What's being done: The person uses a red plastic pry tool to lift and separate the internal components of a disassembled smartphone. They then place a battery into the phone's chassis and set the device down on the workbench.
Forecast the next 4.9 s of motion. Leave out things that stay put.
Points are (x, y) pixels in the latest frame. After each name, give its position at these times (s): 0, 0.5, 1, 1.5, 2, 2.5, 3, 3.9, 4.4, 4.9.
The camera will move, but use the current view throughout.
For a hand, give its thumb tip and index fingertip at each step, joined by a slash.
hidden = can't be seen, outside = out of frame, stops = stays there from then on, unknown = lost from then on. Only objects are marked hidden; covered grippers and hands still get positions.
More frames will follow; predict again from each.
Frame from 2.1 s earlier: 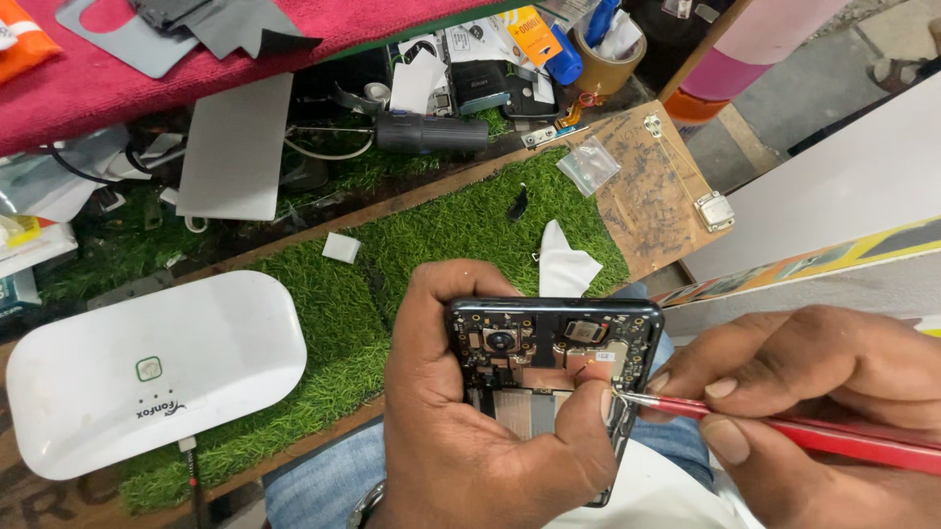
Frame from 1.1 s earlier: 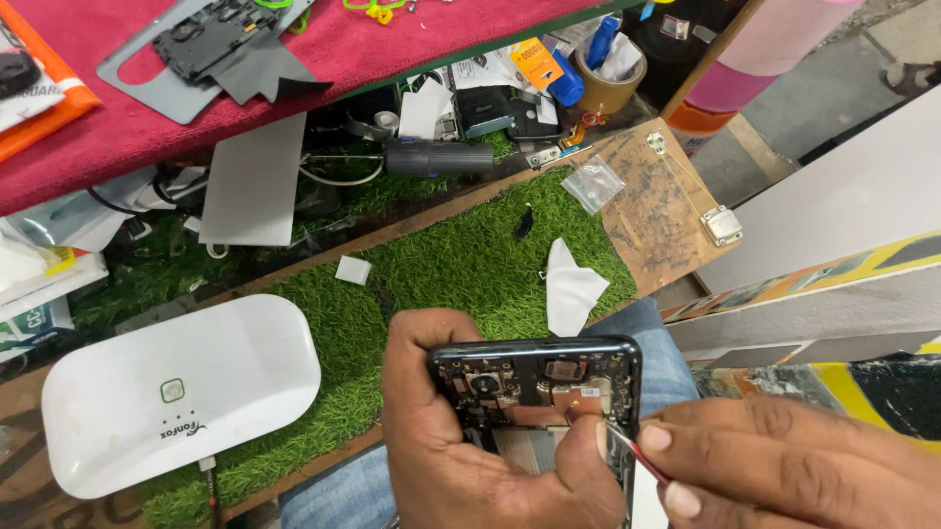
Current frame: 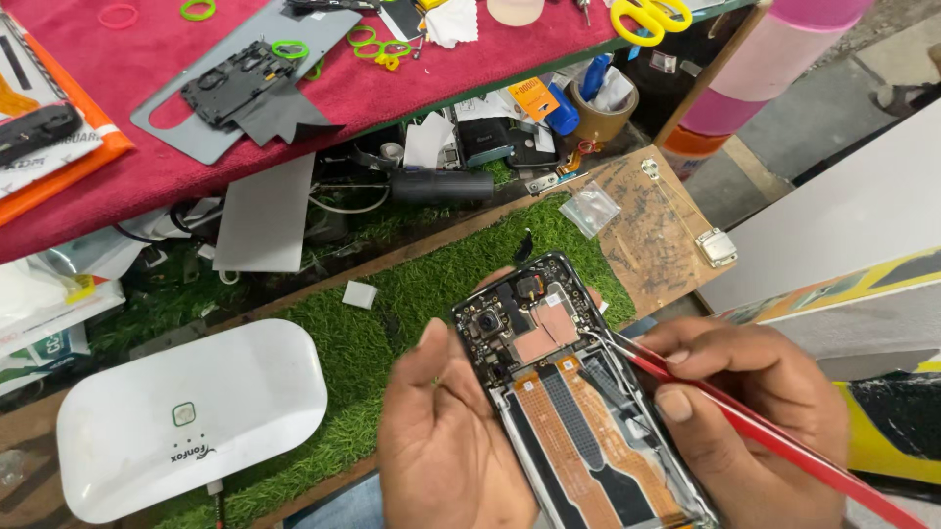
opened black smartphone: (573, 404) (546, 433) (546, 438) (539, 440) (540, 433) (535, 434) (526, 434) (525, 431) (535, 436) (543, 448)
red tweezers (pry tool): (765, 433) (733, 455) (749, 461) (718, 481) (695, 462) (689, 463) (674, 491) (720, 458) (743, 430) (752, 410)
left hand: (433, 319)/(516, 281) (393, 348)/(532, 275) (400, 351)/(543, 280) (410, 357)/(530, 282) (446, 371)/(528, 277) (442, 377)/(526, 277) (429, 368)/(516, 275) (391, 360)/(527, 280) (418, 367)/(553, 291) (421, 361)/(574, 297)
right hand: (664, 389)/(682, 364) (663, 419)/(691, 410) (646, 431)/(673, 425) (624, 432)/(662, 437) (608, 431)/(635, 418) (605, 436)/(633, 428) (594, 447)/(625, 445) (628, 440)/(656, 417) (661, 399)/(700, 384) (663, 400)/(695, 367)

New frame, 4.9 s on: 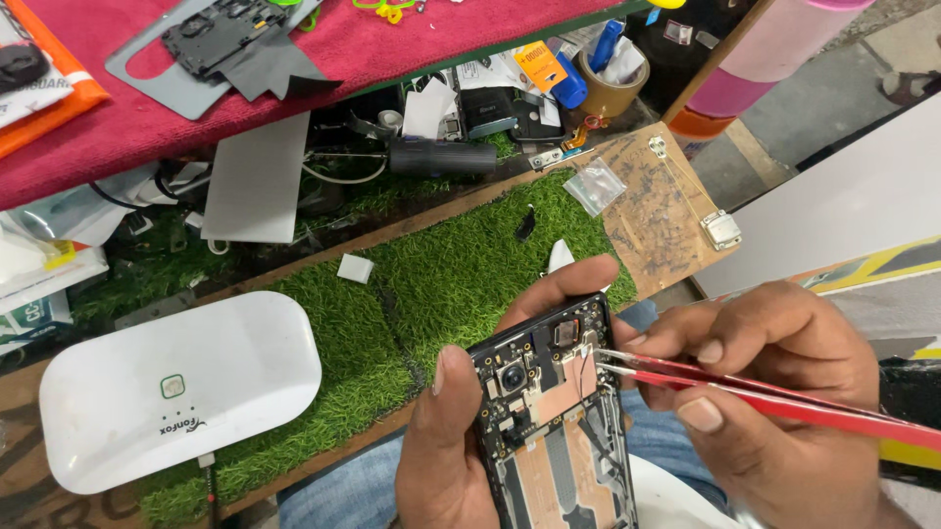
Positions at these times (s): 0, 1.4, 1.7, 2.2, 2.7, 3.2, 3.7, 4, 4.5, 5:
opened black smartphone: (559, 438) (585, 435) (571, 446) (571, 450) (568, 455) (567, 453) (560, 445) (562, 445) (562, 441) (563, 438)
red tweezers (pry tool): (779, 403) (822, 405) (813, 420) (801, 425) (804, 440) (804, 438) (804, 442) (802, 439) (792, 447) (784, 454)
left hand: (430, 341)/(592, 277) (549, 358)/(581, 312) (598, 401)/(588, 331) (607, 405)/(593, 342) (616, 403)/(589, 364) (610, 399)/(585, 373) (613, 407)/(582, 377) (617, 406)/(588, 380) (619, 404)/(592, 385) (633, 410)/(602, 393)
right hand: (683, 389)/(718, 356) (709, 373)/(757, 363) (700, 390)/(744, 384) (689, 397)/(734, 388) (696, 406)/(739, 396) (697, 407)/(737, 402) (695, 414)/(735, 406) (700, 412)/(737, 404) (702, 408)/(740, 403) (707, 423)/(748, 418)

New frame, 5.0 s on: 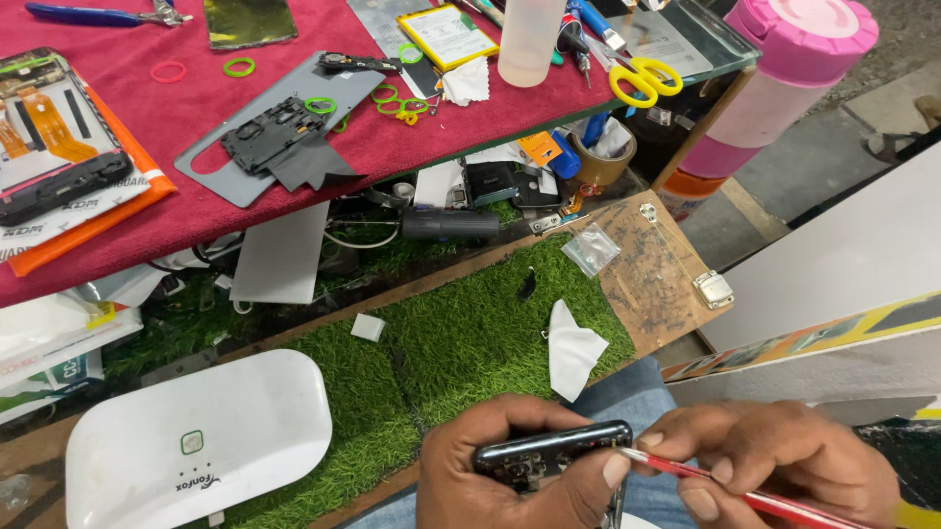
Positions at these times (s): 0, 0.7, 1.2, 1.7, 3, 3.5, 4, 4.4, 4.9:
opened black smartphone: (556, 485) (552, 487) (556, 492) (551, 485) (568, 485) (576, 487) (575, 480) stops
red tweezers (pry tool): (765, 501) (676, 492) (667, 508) (665, 514) (778, 479) (795, 482) (802, 465) (795, 477) (795, 482)
left hand: (617, 458)/(592, 441) (613, 469)/(590, 452) (612, 475)/(591, 456) (609, 470)/(588, 451) (595, 434)/(588, 418) (606, 444)/(599, 429) (573, 415)/(575, 399) (583, 419)/(580, 404) (583, 421)/(580, 405)
right hand: (693, 471)/(729, 465) (689, 506)/(710, 502) (654, 462)/(638, 479) (676, 483)/(645, 459) (635, 452)/(631, 417) (635, 460)/(644, 440) (628, 457)/(619, 424) (622, 461)/(619, 433) (620, 460)/(616, 436)

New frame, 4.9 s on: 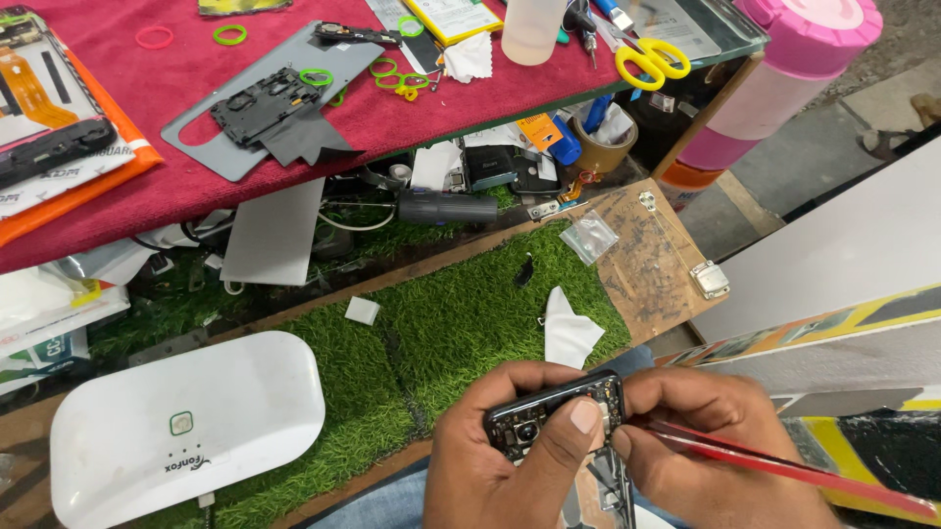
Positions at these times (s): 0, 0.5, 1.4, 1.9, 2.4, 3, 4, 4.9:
opened black smartphone: (568, 467) (572, 437) (557, 427) (553, 427) (554, 430) (581, 438) (567, 438) (499, 475)
red tweezers (pry tool): (794, 470) (794, 405) (750, 473) (739, 473) (738, 478) (811, 471) (823, 472) (686, 500)
left hand: (586, 405)/(582, 390) (534, 377)/(559, 351) (472, 387)/(496, 372) (485, 390)/(500, 374) (491, 391)/(504, 371) (516, 404)/(558, 338) (501, 384)/(551, 343) (415, 446)/(543, 353)
right hand: (618, 446)/(615, 422) (641, 392)/(625, 376) (677, 438)/(710, 436) (676, 433)/(708, 439) (669, 432)/(705, 440) (644, 408)/(640, 380) (645, 406)/(638, 396) (628, 476)/(651, 467)

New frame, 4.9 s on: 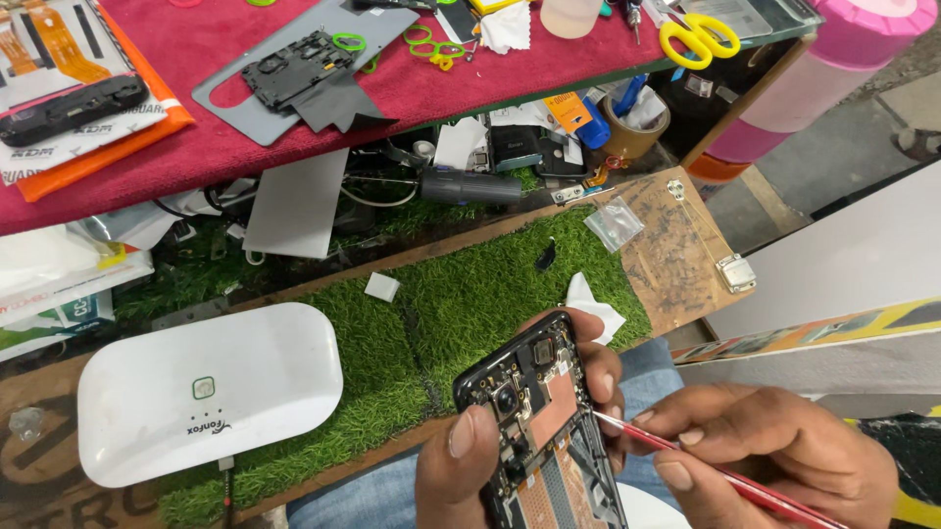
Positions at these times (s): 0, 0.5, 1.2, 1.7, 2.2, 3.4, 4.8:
red tweezers (pry tool): (735, 482) (746, 482) (725, 493) (718, 493) (694, 502) (696, 486) (715, 483)
left hand: (468, 410)/(589, 327) (488, 414)/(595, 324) (505, 411)/(581, 315) (488, 398)/(572, 308) (494, 402)/(571, 306) (468, 393)/(574, 308) (485, 391)/(590, 318)
right hand: (672, 456)/(699, 447) (657, 445)/(690, 447) (652, 453)/(689, 466) (653, 460)/(689, 469) (640, 468)/(687, 485) (649, 481)/(674, 465) (641, 483)/(675, 463)

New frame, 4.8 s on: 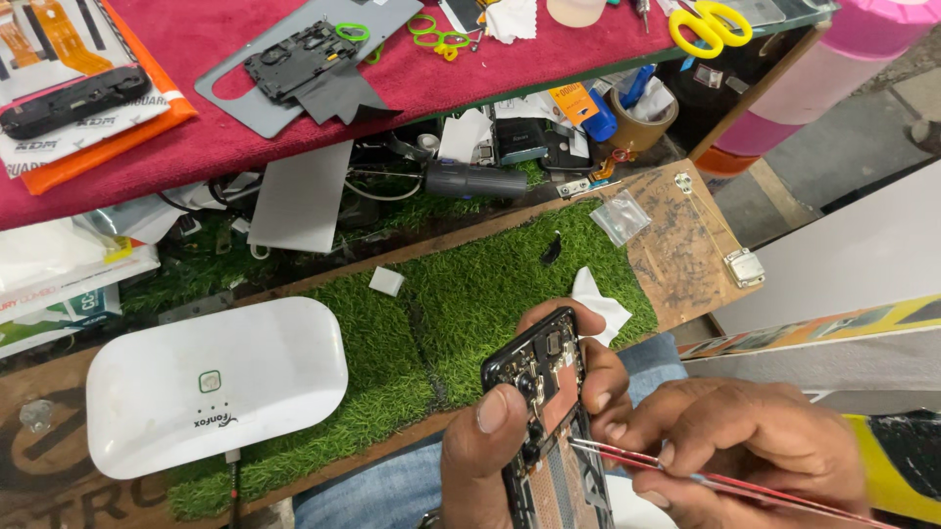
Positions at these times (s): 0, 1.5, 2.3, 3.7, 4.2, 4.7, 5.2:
opened black smartphone: (553, 441) (561, 433) (569, 436) (558, 429) (564, 428) (575, 432) (575, 436)
red tweezers (pry tool): (720, 483) (736, 465) (730, 473) (653, 493) (655, 497) (719, 496) (720, 494)
left hand: (491, 392)/(594, 319) (523, 382)/(596, 319) (539, 379)/(605, 319) (524, 367)/(588, 306) (530, 371)/(592, 308) (562, 376)/(611, 319) (566, 382)/(614, 324)
right hand: (646, 484)/(680, 463) (657, 452)/(692, 440) (647, 438)/(685, 444) (634, 487)/(682, 509) (643, 502)/(687, 507) (644, 460)/(691, 473) (640, 445)/(689, 465)

